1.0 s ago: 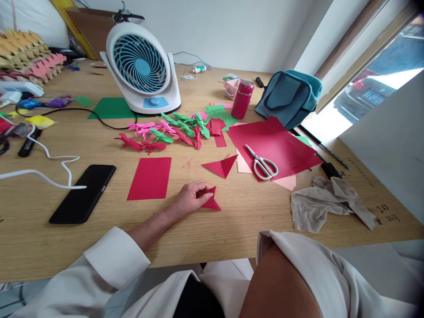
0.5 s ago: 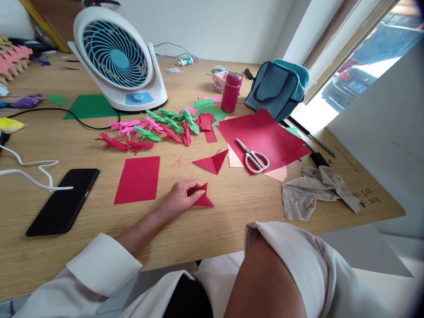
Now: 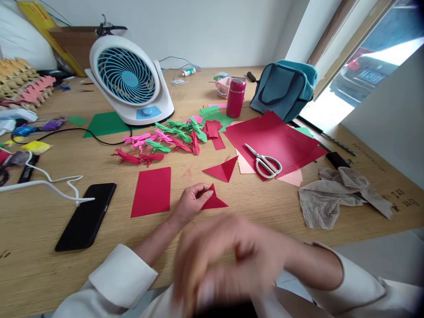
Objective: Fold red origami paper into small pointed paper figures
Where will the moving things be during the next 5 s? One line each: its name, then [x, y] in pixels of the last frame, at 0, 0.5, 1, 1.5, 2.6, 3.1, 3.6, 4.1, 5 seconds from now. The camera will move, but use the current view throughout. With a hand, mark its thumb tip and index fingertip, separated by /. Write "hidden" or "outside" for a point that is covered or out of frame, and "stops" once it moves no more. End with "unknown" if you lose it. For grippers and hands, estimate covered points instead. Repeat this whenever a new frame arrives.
folded red origami paper: [213, 199] [217, 195] [216, 188] [216, 187] [212, 190] [211, 191] [211, 191] [212, 191] [218, 187]
left hand: [214, 192]/[214, 196] [219, 195]/[215, 190] [216, 192]/[212, 196] [215, 191]/[212, 193] [214, 191]/[210, 192] [207, 186]/[203, 190] [200, 183]/[199, 186] [199, 181]/[201, 186] [209, 190]/[211, 194]
right hand: [192, 282]/[190, 281] [217, 184]/[221, 189] [217, 189]/[217, 192] [216, 188]/[212, 186] [212, 192]/[216, 196] [212, 192]/[217, 196] [213, 192]/[216, 195] [213, 191]/[217, 194] [210, 193]/[213, 192]

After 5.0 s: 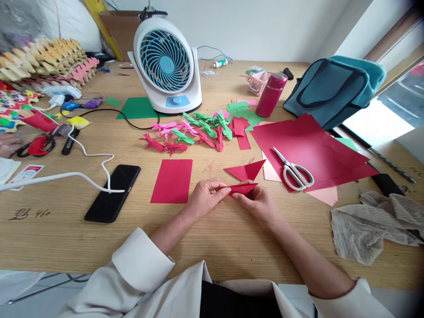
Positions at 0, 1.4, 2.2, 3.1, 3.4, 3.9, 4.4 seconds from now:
folded red origami paper: [241, 189] [237, 193] [230, 191] [224, 196] [224, 195] [226, 193] [229, 199]
left hand: [231, 190]/[232, 194] [228, 188]/[226, 192] [216, 176]/[217, 177] [215, 181]/[212, 190] [218, 178]/[212, 191] [224, 185]/[228, 180] [231, 190]/[230, 186]
right hand: [233, 194]/[235, 193] [246, 182]/[248, 191] [240, 187]/[239, 188] [236, 198]/[229, 197] [235, 198]/[227, 199] [237, 197]/[233, 191] [236, 195]/[236, 194]

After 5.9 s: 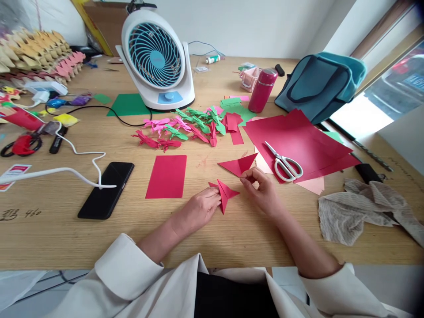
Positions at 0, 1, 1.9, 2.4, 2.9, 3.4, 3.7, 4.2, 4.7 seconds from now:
left hand: [221, 202]/[228, 203] [224, 209]/[231, 191] [229, 215]/[233, 193] [233, 219]/[233, 194] [233, 226]/[236, 198] [232, 231]/[237, 200] [232, 233]/[233, 196] [229, 202]/[228, 185] [226, 195]/[225, 185]
right hand: [243, 179]/[243, 182] [236, 197]/[229, 197] [238, 193]/[232, 193] [239, 192]/[235, 192] [237, 209]/[237, 189] [241, 209]/[244, 187] [251, 194]/[246, 185] [240, 192]/[243, 190] [238, 191]/[241, 192]

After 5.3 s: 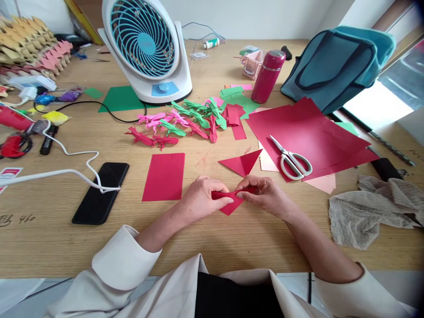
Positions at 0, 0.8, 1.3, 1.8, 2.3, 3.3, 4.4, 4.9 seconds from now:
folded red origami paper: [231, 201] [232, 198] [229, 195] [232, 194] [233, 194] [234, 192] [232, 195] [231, 196]
left hand: [231, 199]/[225, 202] [228, 196]/[225, 197] [222, 191]/[221, 187] [219, 196]/[227, 190] [219, 197]/[228, 187] [219, 196]/[228, 186] [216, 201]/[228, 192] [217, 203]/[228, 191]
right hand: [237, 194]/[237, 194] [237, 190]/[239, 193] [242, 186]/[241, 184] [248, 185]/[247, 182] [240, 184]/[243, 172] [232, 188]/[234, 185] [238, 188]/[239, 177] [236, 191]/[229, 183]

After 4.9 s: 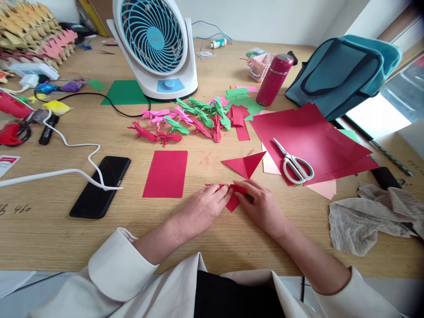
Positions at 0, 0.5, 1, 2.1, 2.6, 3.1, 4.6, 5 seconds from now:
folded red origami paper: [233, 196] [232, 197] [233, 198] [232, 197] [234, 188] [234, 185] [234, 186] [229, 182]
left hand: [218, 203]/[230, 192] [220, 201]/[229, 189] [222, 199]/[230, 188] [224, 194]/[219, 182] [226, 184]/[219, 183] [225, 183]/[224, 175] [237, 199]/[244, 198] [238, 198]/[242, 198]
right hand: [239, 192]/[232, 183] [239, 196]/[231, 191] [243, 200]/[232, 193] [245, 192]/[237, 190] [247, 184]/[241, 182] [248, 184]/[241, 181] [243, 193]/[237, 176] [241, 195]/[229, 178]

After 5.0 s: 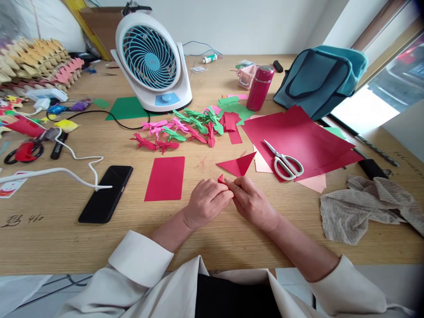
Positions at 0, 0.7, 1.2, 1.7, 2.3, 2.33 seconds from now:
folded red origami paper: [222, 181] [221, 183] [224, 183] [234, 176] [229, 175] [229, 175]
left hand: [231, 195]/[234, 195] [221, 191]/[228, 192] [225, 195]/[232, 201] [235, 187]/[233, 192] [232, 185]/[230, 191] [232, 185]/[230, 191]
right hand: [234, 192]/[221, 178] [233, 182]/[236, 199] [228, 193]/[229, 195] [235, 181]/[235, 181] [232, 181]/[236, 186] [232, 182]/[237, 186]

